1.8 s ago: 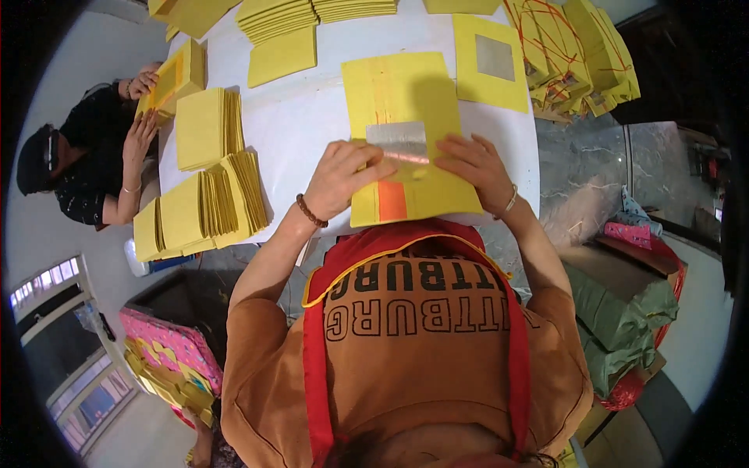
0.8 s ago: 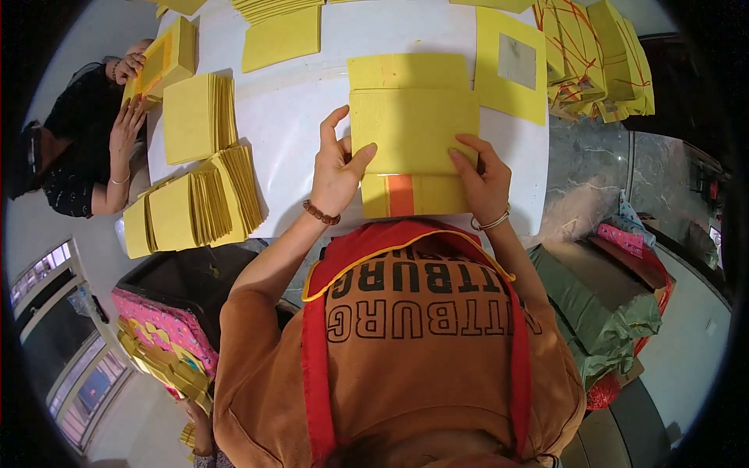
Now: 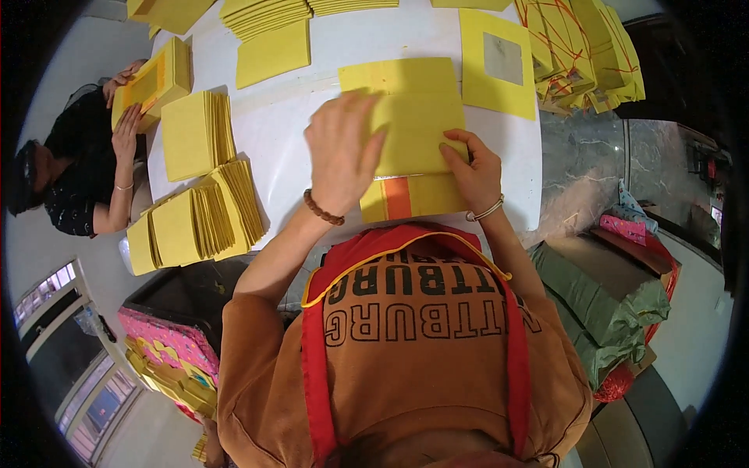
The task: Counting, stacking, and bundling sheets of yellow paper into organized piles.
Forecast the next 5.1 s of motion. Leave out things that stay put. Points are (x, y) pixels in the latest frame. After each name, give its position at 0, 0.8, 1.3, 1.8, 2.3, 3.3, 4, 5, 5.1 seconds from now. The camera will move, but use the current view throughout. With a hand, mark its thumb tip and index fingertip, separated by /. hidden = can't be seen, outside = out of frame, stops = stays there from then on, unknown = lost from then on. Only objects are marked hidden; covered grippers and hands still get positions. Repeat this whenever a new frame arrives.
yellow paper sheet with silver foil square: (410, 135) (409, 137) (399, 137) (404, 131) (278, 38) (281, 54) (272, 46) (269, 53) (269, 53)
left hand: (384, 137)/(373, 96) (411, 145)/(414, 109) (410, 170)/(404, 123) (414, 163)/(423, 129) (261, 62)/(264, 31) (295, 72)/(287, 46) (295, 51)/(290, 38) (382, 188)/(378, 183) (379, 186)/(377, 182)
right hand: (445, 148)/(449, 135) (414, 167)/(417, 119) (402, 167)/(401, 127) (483, 88)/(451, 71) (441, 138)/(442, 99) (428, 151)/(421, 126) (431, 173)/(427, 148) (461, 145)/(437, 154) (461, 144)/(437, 151)

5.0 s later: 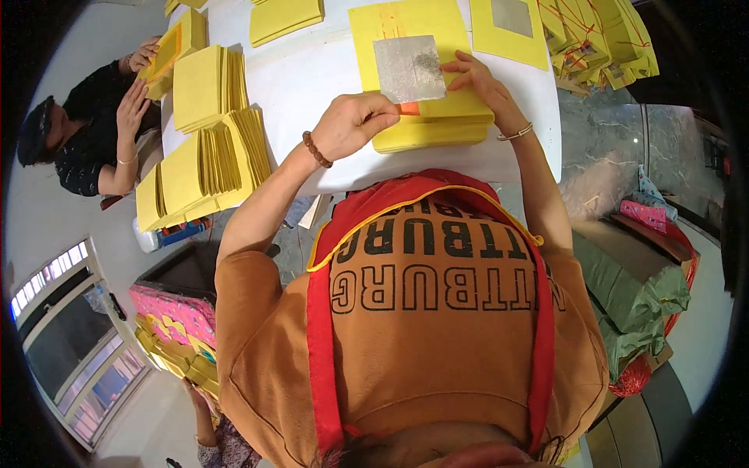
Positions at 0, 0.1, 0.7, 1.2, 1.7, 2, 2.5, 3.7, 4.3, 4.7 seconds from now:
yellow paper sheet with silver foil square: (413, 68) (413, 68) (412, 70) (413, 68) (419, 100) (423, 82) (415, 75) (413, 68) (411, 64) (412, 71)
left hand: (394, 119)/(391, 117) (392, 117)/(390, 116) (384, 110)/(384, 114) (375, 102)/(391, 83) (382, 140)/(390, 122) (378, 98)/(375, 101) (377, 93)/(356, 67) (441, 109)/(453, 71) (413, 89)/(408, 47) (427, 109)/(415, 58)
right hand: (473, 76)/(451, 90) (474, 75)/(451, 87) (481, 72)/(449, 79) (457, 95)/(447, 74) (474, 141)/(463, 121) (465, 102)/(468, 86) (460, 91)/(464, 76) (458, 93)/(460, 64) (416, 102)/(415, 59) (418, 105)/(417, 66)

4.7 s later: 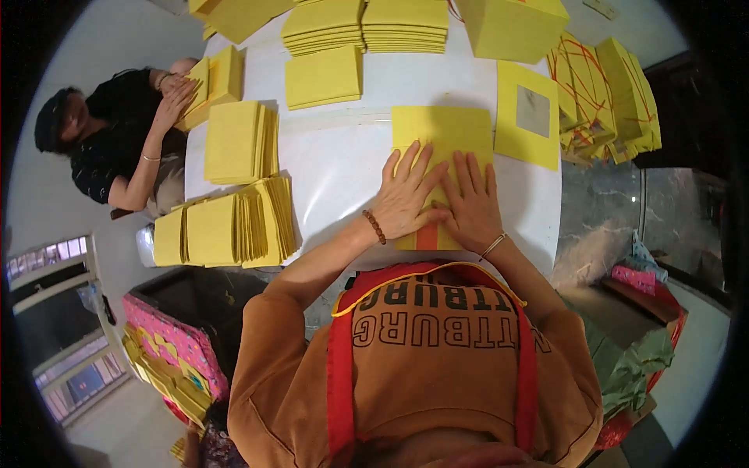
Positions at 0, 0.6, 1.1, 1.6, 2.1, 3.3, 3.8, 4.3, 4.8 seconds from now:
yellow paper sheet with silver foil square: (441, 185) (444, 175) (321, 72) (328, 81) (326, 77) (324, 84) stops
yellow paper sheet with silver foil square: hidden hidden (438, 179) (438, 179) (438, 179) (440, 181) (441, 179) (440, 178) (440, 210)
left hand: (446, 213)/(443, 163) (439, 197)/(449, 176) (316, 83)/(331, 59) (344, 102)/(339, 73) (340, 104)/(348, 72) (414, 224)/(413, 220) (412, 215)/(412, 216) (404, 202)/(413, 191) (398, 237)/(410, 224)
right hand: (438, 206)/(443, 169) (516, 156)/(516, 124) (483, 179)/(481, 156) (476, 185)/(475, 166) (463, 213)/(462, 187) (484, 186)/(464, 188) (495, 186)/(466, 186) (472, 202)/(464, 182) (478, 256)/(472, 240)

